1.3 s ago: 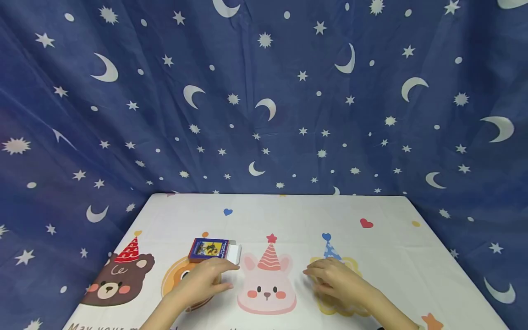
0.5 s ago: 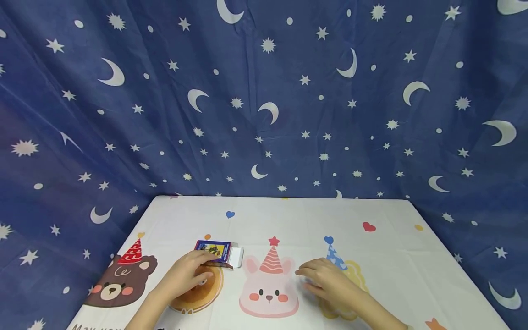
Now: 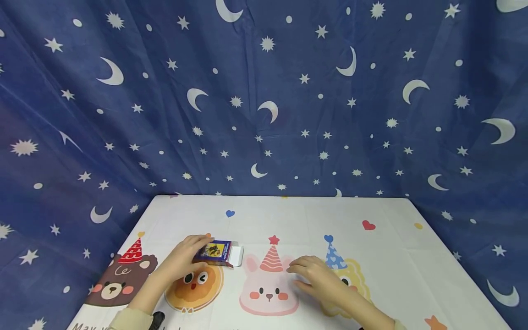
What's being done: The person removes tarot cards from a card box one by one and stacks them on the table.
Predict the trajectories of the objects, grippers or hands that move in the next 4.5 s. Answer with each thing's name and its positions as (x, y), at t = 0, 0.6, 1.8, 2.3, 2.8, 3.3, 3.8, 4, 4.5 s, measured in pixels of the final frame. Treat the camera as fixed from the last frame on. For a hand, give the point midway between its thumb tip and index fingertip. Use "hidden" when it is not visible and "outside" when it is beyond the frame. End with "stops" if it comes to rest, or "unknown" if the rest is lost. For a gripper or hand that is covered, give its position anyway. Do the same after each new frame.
right hand: (290, 277) (282, 273) (278, 274) (271, 268) (261, 262) (254, 255) (248, 252) (246, 252) (240, 248)

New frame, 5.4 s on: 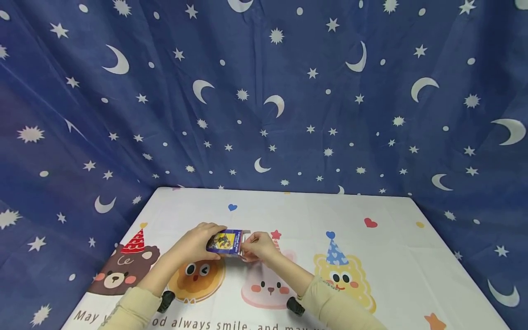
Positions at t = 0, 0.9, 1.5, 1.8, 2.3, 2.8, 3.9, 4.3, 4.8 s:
blue tarot card box: (224, 242) (223, 241) (221, 239) (220, 239) (217, 239) (213, 239) (208, 242) stops
tarot card with red-robed figure: hidden (244, 242) (245, 241) (244, 241) (247, 240) (250, 238) (268, 253) (275, 259) (280, 260)
left hand: (223, 243) (221, 242) (220, 241) (218, 240) (216, 240) (211, 241) (208, 244) stops
right hand: (242, 246) (246, 246) (245, 251) (248, 251) (258, 248) (262, 246) (279, 241) (282, 243) (285, 245)

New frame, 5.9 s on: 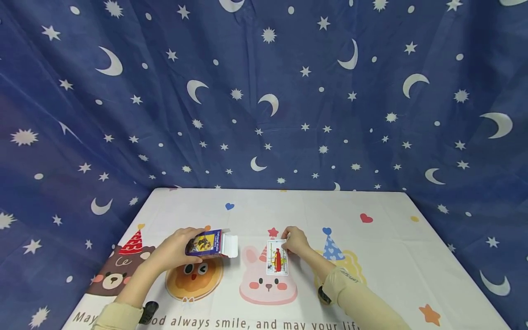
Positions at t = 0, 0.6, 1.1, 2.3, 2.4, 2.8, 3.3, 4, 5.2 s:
blue tarot card box: (205, 243) (206, 243) hidden (211, 242) (211, 242) (213, 242) (219, 240) (222, 239) (223, 241)
right hand: (282, 243) (282, 244) (285, 241) (258, 237) (257, 237) (250, 240) (249, 239) (244, 240) (245, 248)

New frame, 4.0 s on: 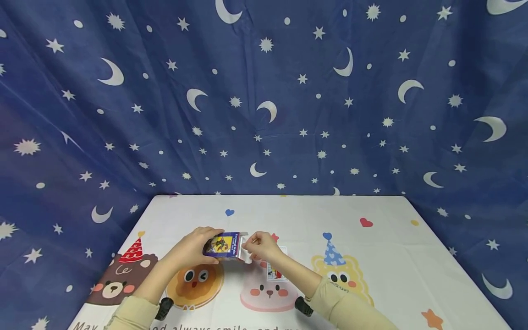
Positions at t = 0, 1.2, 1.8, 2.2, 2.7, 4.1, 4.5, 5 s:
blue tarot card box: (222, 245) (223, 247) (218, 245) (216, 245) (215, 245) (210, 245) stops
tarot card with yellow-orange figure: hidden (244, 248) (242, 247) (240, 246) (241, 245) (253, 243) (258, 243) (274, 255)
left hand: (220, 247) (222, 248) (217, 247) (216, 246) (214, 245) (210, 246) stops
right hand: (244, 246) (245, 254) (247, 250) (246, 251) (249, 251) (269, 244) (273, 244) (280, 241)

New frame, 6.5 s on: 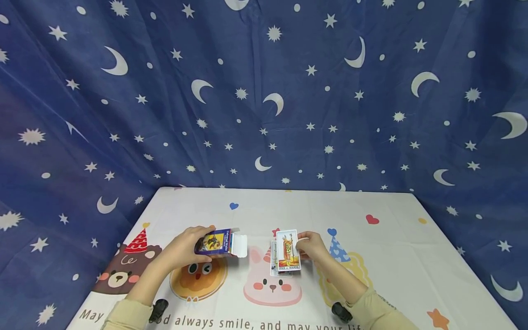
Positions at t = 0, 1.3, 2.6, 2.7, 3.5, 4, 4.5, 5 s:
right hand: (296, 243) (290, 246) (288, 247) (287, 247) (286, 247) (285, 247) (285, 247) (290, 245)

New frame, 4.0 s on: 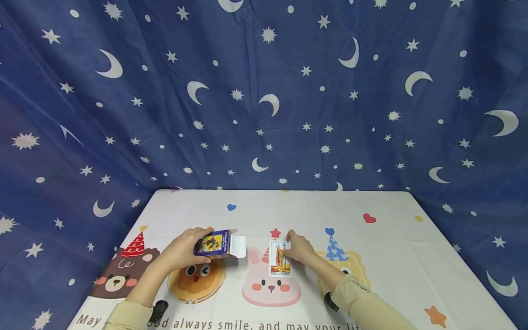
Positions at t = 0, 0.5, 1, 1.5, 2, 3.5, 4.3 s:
blue tarot card box: (212, 243) (212, 243) (214, 245) (216, 247) (217, 246) (231, 249) (234, 248)
left hand: (211, 244) (211, 244) (212, 246) (214, 248) (216, 247) (230, 250) (233, 248)
right hand: (283, 247) (283, 248) (287, 245) (288, 244) (289, 243) (262, 243) (257, 245)

